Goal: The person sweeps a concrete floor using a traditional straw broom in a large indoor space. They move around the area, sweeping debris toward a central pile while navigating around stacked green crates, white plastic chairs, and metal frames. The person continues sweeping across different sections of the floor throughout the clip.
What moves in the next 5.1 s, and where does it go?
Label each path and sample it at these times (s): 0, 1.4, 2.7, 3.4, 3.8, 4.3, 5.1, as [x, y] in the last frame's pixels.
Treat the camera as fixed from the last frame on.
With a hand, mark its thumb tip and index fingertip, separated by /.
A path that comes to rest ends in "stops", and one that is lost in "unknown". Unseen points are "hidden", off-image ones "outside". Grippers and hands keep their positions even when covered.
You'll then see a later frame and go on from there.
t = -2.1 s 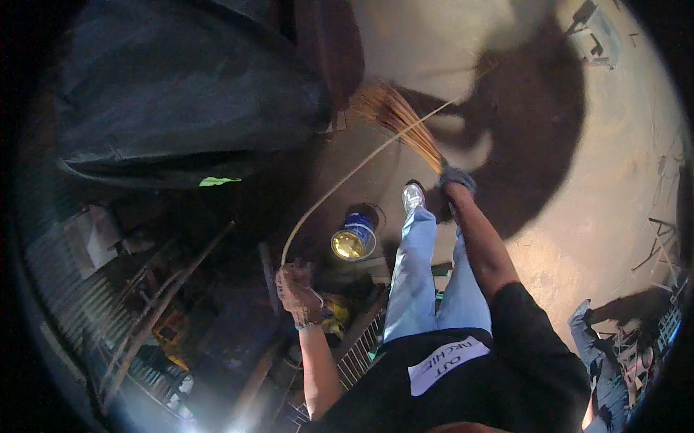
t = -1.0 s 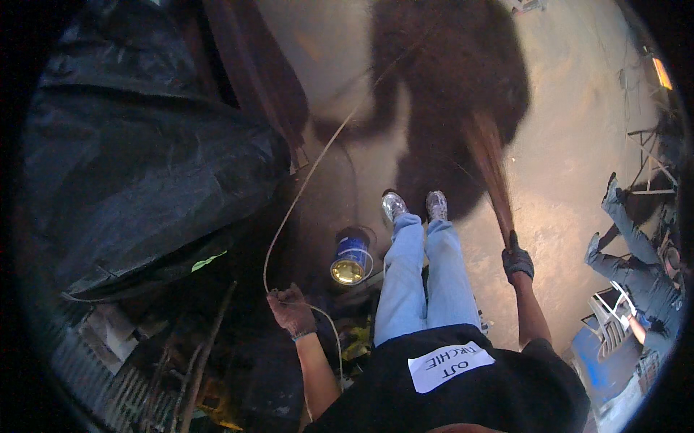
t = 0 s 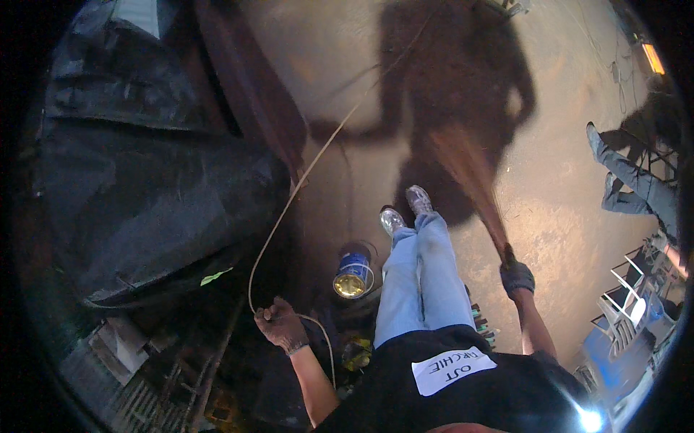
straw broom: [479, 193] [467, 96] [456, 101] [420, 166] [434, 165] [443, 174] [484, 185]
long thin cable: [299, 184] [312, 156] [292, 187] [286, 195] [285, 183] [290, 186] [339, 122]
left hand: [257, 313]/[262, 314] [239, 315]/[245, 311] [264, 277]/[252, 280] [263, 271]/[254, 278] [259, 270]/[247, 277] [269, 268]/[257, 269] [381, 243]/[361, 235]
right hand: [505, 266]/[510, 242] [469, 177]/[481, 158] [458, 149]/[468, 141] [457, 236]/[463, 221] [464, 222]/[468, 212] [465, 263]/[471, 243] [479, 260]/[486, 245]

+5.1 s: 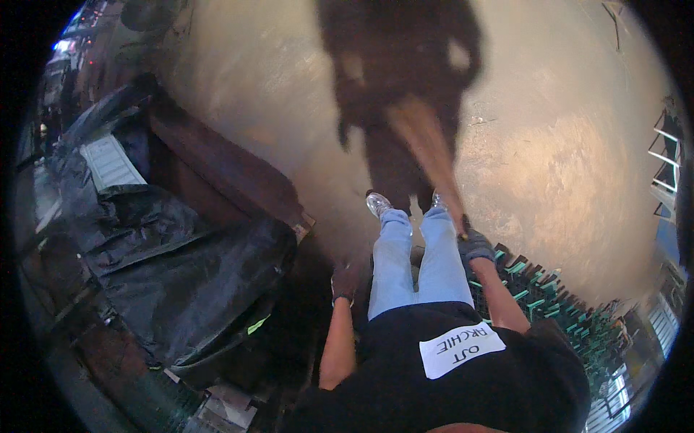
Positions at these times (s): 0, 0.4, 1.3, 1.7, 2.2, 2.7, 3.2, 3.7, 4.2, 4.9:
straw broom: [434, 160] [415, 159] [483, 168] [463, 160] [478, 140] [472, 95] [411, 38] [500, 117] [500, 80] [449, 57]
long thin cable: [321, 153] [329, 134] stops
left hand: [357, 260]/[344, 258] [347, 280]/[331, 274] [362, 292]/[348, 283] [367, 289]/[354, 279] [343, 298]/[331, 291] [323, 243]/[317, 236] [286, 194]/[282, 188] [324, 152]/[322, 147] [297, 162]/[292, 162] [323, 137]/[321, 134]
right hand: [460, 234]/[465, 214] [439, 202]/[441, 199] [516, 192]/[518, 198] [502, 202]/[499, 194] [495, 181]/[498, 183] [485, 172]/[494, 150] [417, 69]/[428, 83] [497, 181]/[508, 174] [486, 113]/[490, 117] [445, 107]/[447, 114]

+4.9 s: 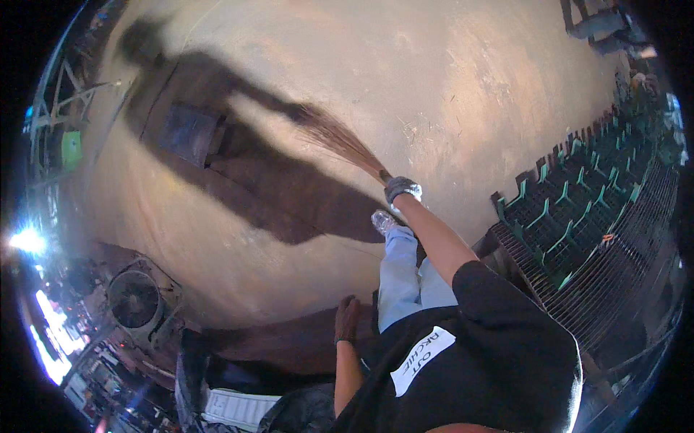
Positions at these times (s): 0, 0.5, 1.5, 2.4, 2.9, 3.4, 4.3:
straw broom: [349, 146] [455, 152] [512, 181] [498, 203] [511, 241] [467, 212] [477, 242]
left hand: [357, 301]/[352, 295] [356, 300]/[351, 290] [402, 292]/[395, 287] [424, 292]/[413, 283] [409, 278]/[402, 269] [341, 281]/[333, 273] [357, 270]/[350, 261]
right hand: [391, 186]/[396, 184] [476, 213]/[480, 201] [491, 222]/[491, 222] [478, 226]/[471, 232] [486, 266]/[487, 260] [439, 251]/[440, 244] [457, 280]/[457, 271]

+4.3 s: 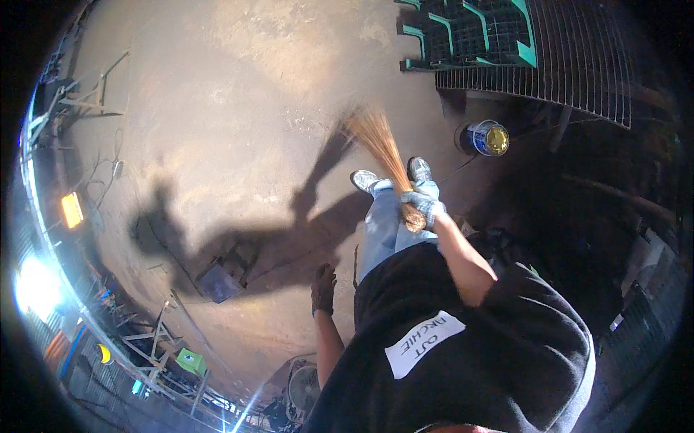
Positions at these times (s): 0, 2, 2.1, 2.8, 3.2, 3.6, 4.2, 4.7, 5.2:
straw broom: [385, 152] [383, 166] [375, 163] [346, 167] [328, 224] [385, 219] [347, 125] [379, 164] [347, 124]
left hand: [331, 269]/[329, 264] [330, 275]/[328, 270] [330, 276]/[328, 271] [337, 275]/[337, 269] [359, 279]/[358, 274] [442, 270]/[441, 261] [455, 253]/[451, 255] [454, 245]/[451, 246] [457, 251]/[453, 249]
right hand: [403, 197]/[400, 187] [379, 184]/[376, 190] [369, 185]/[366, 190] [384, 182]/[383, 192] [377, 231]/[388, 233] [407, 218]/[418, 217] [378, 117]/[381, 111] [416, 153]/[422, 147] [382, 111]/[382, 107]

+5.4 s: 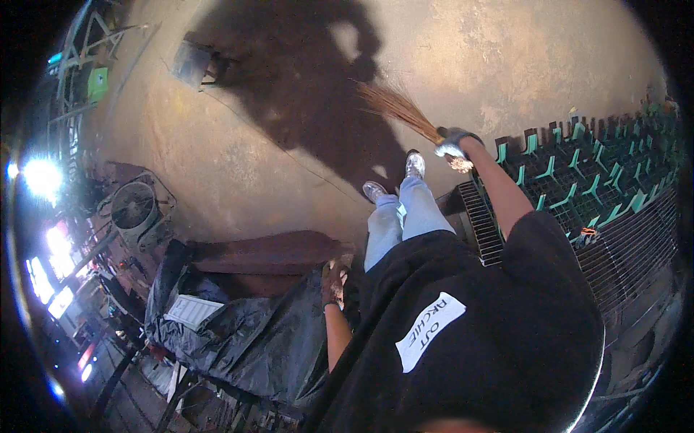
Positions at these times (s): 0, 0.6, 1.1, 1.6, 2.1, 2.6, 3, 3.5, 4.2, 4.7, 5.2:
straw broom: [408, 115] [418, 148] [421, 187] [361, 132] [400, 176] [357, 136] [316, 151] [382, 94] [336, 112] [407, 72] [437, 58]
left hand: [338, 265]/[335, 260] [294, 227]/[291, 220] [278, 206]/[280, 200] [265, 202]/[266, 197] [274, 197]/[276, 191] [268, 200]/[270, 196] [269, 208]/[271, 204] [293, 234]/[294, 227] [305, 245]/[304, 241] [309, 235]/[307, 232] [305, 248]/[305, 246]
right hand: [442, 152]/[443, 147] [399, 163]/[396, 166] [404, 205]/[399, 205] [347, 157]/[341, 158] [377, 187]/[375, 184] [337, 166]/[332, 167] [326, 172]/[328, 176] [386, 120]/[392, 125] [345, 146]/[348, 146] [436, 108]/[436, 104] [425, 91]/[433, 93]

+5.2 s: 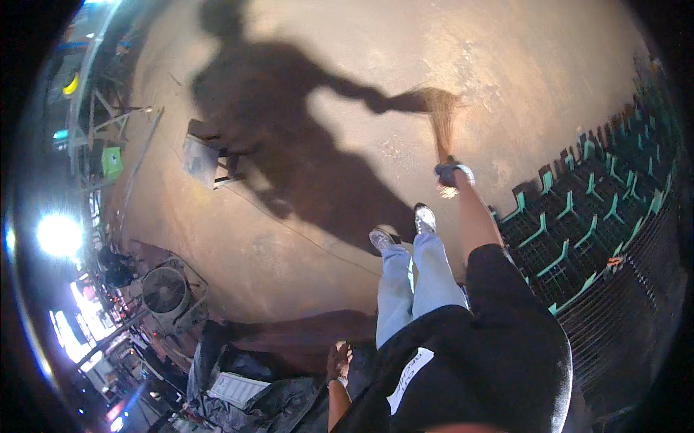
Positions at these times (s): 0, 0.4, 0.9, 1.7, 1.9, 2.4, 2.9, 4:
straw broom: [442, 130] [434, 159] [405, 125] [346, 190] [392, 184] [504, 216] [561, 177] [593, 154]
left hand: [345, 344]/[344, 341] [349, 331]/[346, 324] [349, 349]/[347, 344] [342, 343]/[343, 340] [337, 338]/[339, 332] [345, 266]/[346, 260] [361, 233]/[361, 227] [477, 178]/[465, 172]
right hand: [437, 171]/[446, 169] [447, 212]/[449, 203] [409, 175]/[415, 159] [377, 213]/[381, 212] [415, 214]/[421, 216] [498, 251]/[483, 255] [552, 205]/[538, 205] [576, 166]/[573, 166]

